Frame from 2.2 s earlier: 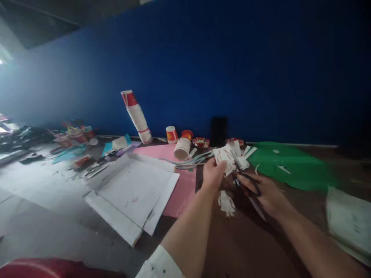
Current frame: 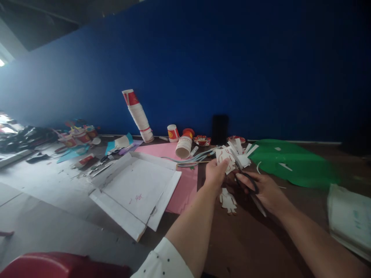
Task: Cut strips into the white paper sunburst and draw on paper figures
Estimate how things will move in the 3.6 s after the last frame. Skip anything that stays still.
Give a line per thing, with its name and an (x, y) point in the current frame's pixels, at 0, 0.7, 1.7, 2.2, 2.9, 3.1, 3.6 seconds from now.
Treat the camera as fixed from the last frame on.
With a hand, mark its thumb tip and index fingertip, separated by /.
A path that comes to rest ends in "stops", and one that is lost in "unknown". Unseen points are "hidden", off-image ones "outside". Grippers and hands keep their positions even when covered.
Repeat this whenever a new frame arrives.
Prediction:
right hand: (235, 174)/(239, 186) (236, 173)/(234, 178) (237, 175)/(235, 177) (238, 176)/(236, 178) (238, 175)/(242, 184) stops

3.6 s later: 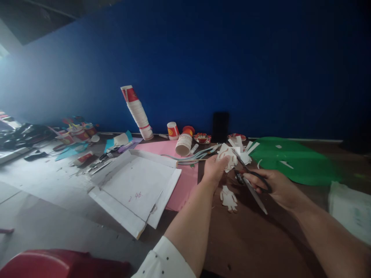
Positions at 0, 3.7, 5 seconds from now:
white paper piece with red drawn figure: (228, 158) hidden (234, 165)

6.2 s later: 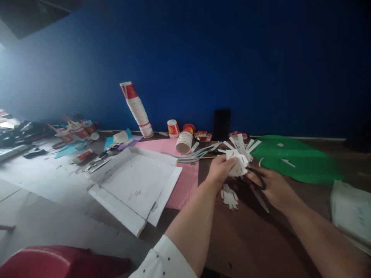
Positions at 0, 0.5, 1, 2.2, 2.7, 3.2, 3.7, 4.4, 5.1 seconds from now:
black-handled scissors: (253, 174) (254, 174) (259, 165) (268, 164) (259, 166) (250, 168) (244, 174) stops
white paper piece with red drawn figure: (237, 163) (238, 162) (235, 157) (242, 163) (245, 155) (226, 148) (224, 147) (226, 148) (226, 149)
left hand: (238, 158)/(238, 160) (241, 160)/(239, 160) (238, 160)/(235, 157) (247, 166)/(243, 162) (256, 165)/(244, 167) (231, 154)/(224, 158) stops
right hand: (242, 170)/(247, 181) (243, 171)/(243, 176) (250, 161)/(250, 163) (254, 162)/(255, 155) unknown

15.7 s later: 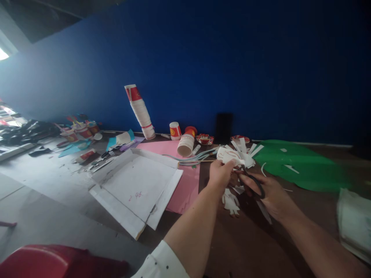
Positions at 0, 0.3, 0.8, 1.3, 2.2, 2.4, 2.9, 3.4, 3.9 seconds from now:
right hand: (238, 174)/(244, 190) (239, 174)/(237, 182) (239, 175)/(236, 180) (239, 175)/(236, 177) (238, 176)/(235, 177) (239, 177)/(236, 176) (238, 177)/(234, 177) stops

